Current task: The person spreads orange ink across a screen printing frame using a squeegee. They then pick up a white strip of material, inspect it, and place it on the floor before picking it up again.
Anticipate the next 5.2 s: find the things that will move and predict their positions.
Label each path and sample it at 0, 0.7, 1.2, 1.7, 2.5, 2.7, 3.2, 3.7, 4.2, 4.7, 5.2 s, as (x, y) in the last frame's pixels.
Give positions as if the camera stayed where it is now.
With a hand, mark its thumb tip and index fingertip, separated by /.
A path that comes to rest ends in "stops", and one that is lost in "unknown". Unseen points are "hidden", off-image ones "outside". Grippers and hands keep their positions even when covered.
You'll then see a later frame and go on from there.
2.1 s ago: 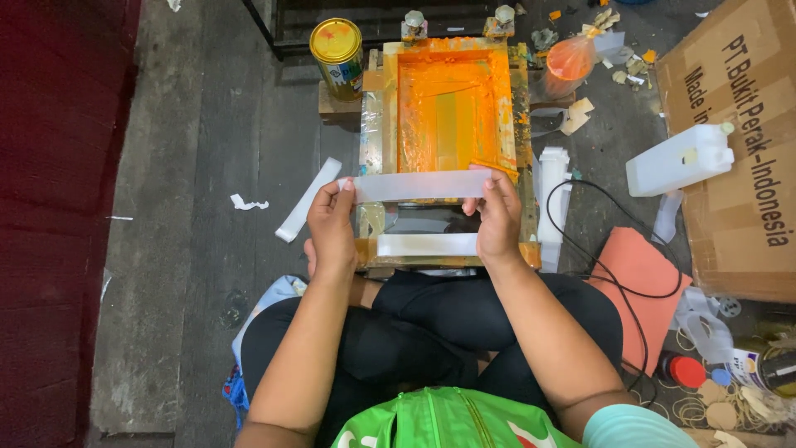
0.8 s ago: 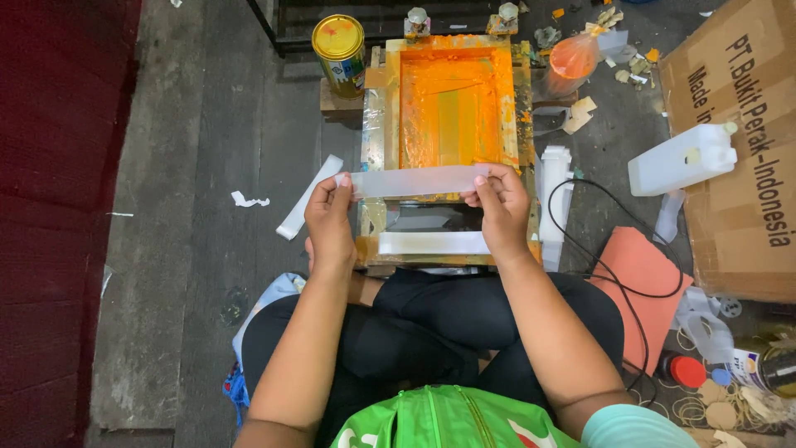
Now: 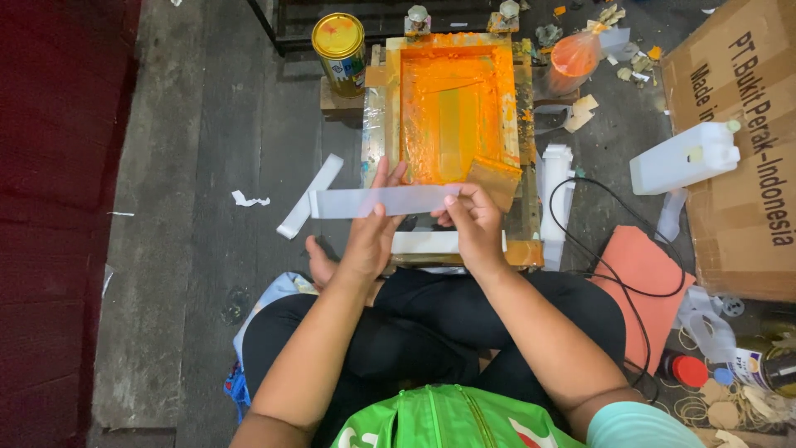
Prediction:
translucent white strip: (387, 200) (397, 218) (388, 214) (402, 203) (421, 190) (422, 189) (423, 186) (423, 179) (428, 184) (431, 180) (438, 181)
left hand: (379, 202)/(383, 159) (417, 209)/(421, 176) (409, 203)/(421, 178) (391, 193)/(405, 171) (371, 184)/(376, 199) (371, 184)/(371, 193) (362, 182)/(361, 188) (358, 185)/(360, 175) (353, 190)/(358, 177) (362, 193)/(358, 171) (369, 192)/(363, 173)
right hand: (449, 197)/(447, 188) (432, 217)/(429, 206) (443, 209)/(439, 200) (471, 195)/(467, 183) (492, 184)/(490, 173) (493, 183)/(490, 173) (493, 181)/(491, 172) (495, 185)/(493, 175) (503, 195)/(494, 183) (505, 187)/(494, 172) (490, 192)/(482, 161)

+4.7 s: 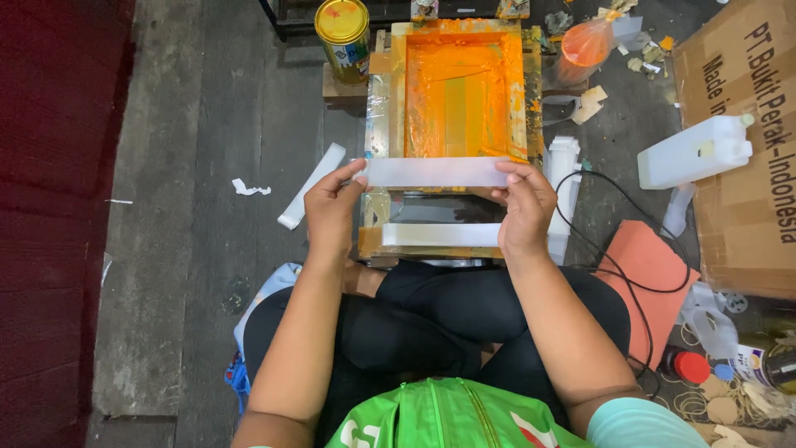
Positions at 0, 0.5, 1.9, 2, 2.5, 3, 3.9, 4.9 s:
translucent white strip: (434, 172) (441, 173) (482, 209) (481, 207) (471, 203) (441, 197) (401, 185) (373, 202)
left hand: (363, 184)/(359, 161) (370, 183)/(364, 163) (431, 214)/(432, 205) (427, 214)/(426, 204) (404, 204)/(405, 196) (373, 195)/(371, 187) (339, 179)/(316, 163) (407, 198)/(411, 159)
right hand: (509, 180)/(498, 164) (494, 185)/(487, 153) (440, 204)/(431, 187) (441, 203)/(432, 186) (446, 199)/(439, 182) (449, 197)/(443, 178) (461, 190)/(455, 170) (440, 208)/(431, 191)

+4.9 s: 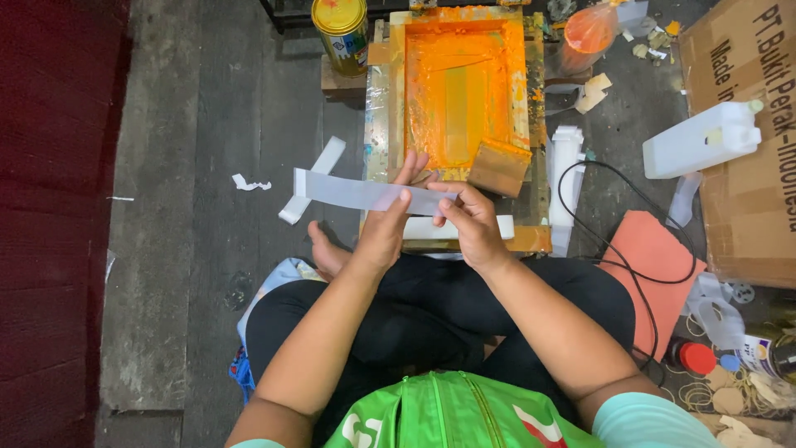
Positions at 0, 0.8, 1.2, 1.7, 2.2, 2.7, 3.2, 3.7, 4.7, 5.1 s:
translucent white strip: (372, 195) (367, 203) (374, 199) (392, 198) (409, 192) (442, 182) (461, 179) (459, 181) (453, 185) (454, 192)
left hand: (406, 191)/(410, 151) (428, 197)/(432, 166) (421, 191)/(429, 168) (414, 188)/(426, 168) (412, 185)/(421, 166) (407, 181)/(414, 166) (396, 178)/(410, 170) (403, 183)/(407, 166) (399, 179)/(399, 166) (405, 179)/(404, 171)
right hand: (440, 201)/(431, 183) (435, 205)/(424, 190) (442, 200)/(433, 183) (457, 192)/(445, 173) (479, 182)/(469, 165) (514, 173)/(504, 156) (536, 172)/(526, 157) (532, 173)/(520, 158) (461, 195)/(458, 201) (447, 201)/(451, 217)

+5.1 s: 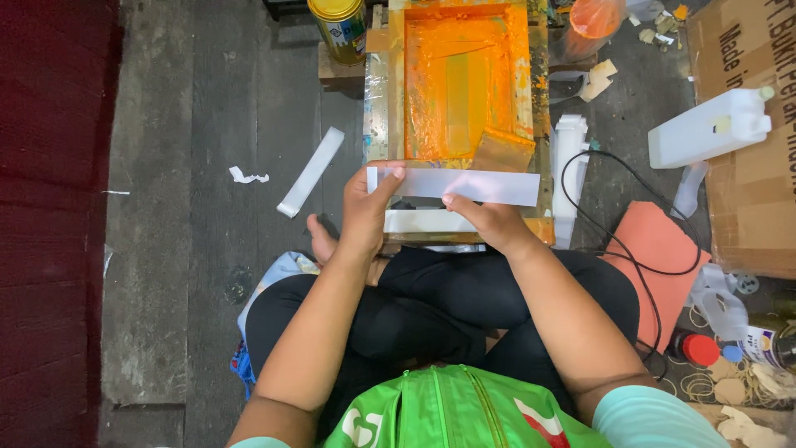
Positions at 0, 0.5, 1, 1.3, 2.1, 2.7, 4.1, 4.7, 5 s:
translucent white strip: (454, 184) (457, 184) (468, 170) (479, 158) (466, 162) (430, 165) (333, 156) (325, 159) (326, 161)
left hand: (404, 171)/(404, 163) (404, 171)/(403, 166) (409, 175)/(409, 170) (419, 184)/(418, 179) (407, 183)/(408, 179) (364, 181)/(367, 177) (304, 179)/(306, 181) (311, 194)/(300, 183) (309, 198)/(298, 182)
right hand: (447, 193)/(451, 210) (447, 191)/(451, 199) (460, 185)/(466, 191) (467, 175)/(471, 183) (502, 154)/(503, 161) (473, 159)/(473, 172) (362, 118)/(356, 120) (349, 130)/(349, 122) (349, 135)/(349, 122)

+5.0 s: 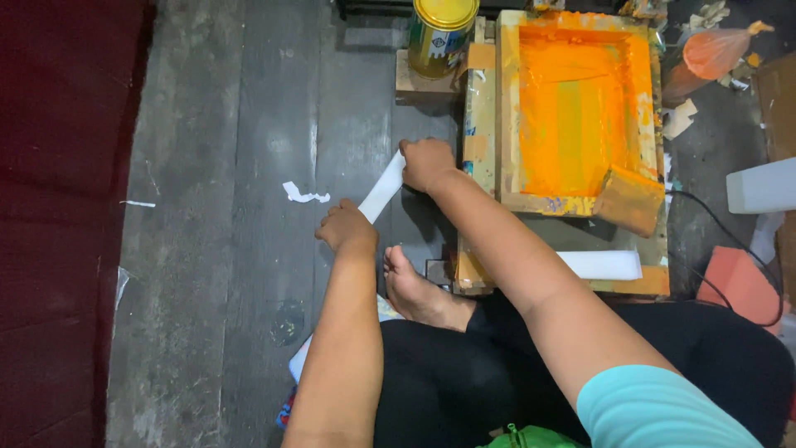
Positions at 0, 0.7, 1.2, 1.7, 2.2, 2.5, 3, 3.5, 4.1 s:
left hand: (359, 233)/(346, 214) (357, 231)/(345, 215) (359, 228)/(346, 214) (361, 237)/(346, 219) (361, 233)/(348, 216) (361, 231)/(351, 215) (360, 232)/(349, 216) (379, 215)/(348, 200) (405, 203)/(364, 159)
right hand: (409, 167)/(408, 151) (410, 174)/(395, 149) (411, 175)/(395, 153) (412, 176)/(397, 152) (407, 180)/(396, 153) (406, 180)/(395, 153) (403, 181)/(394, 147) (392, 164)/(378, 126) (558, 257)/(568, 199)

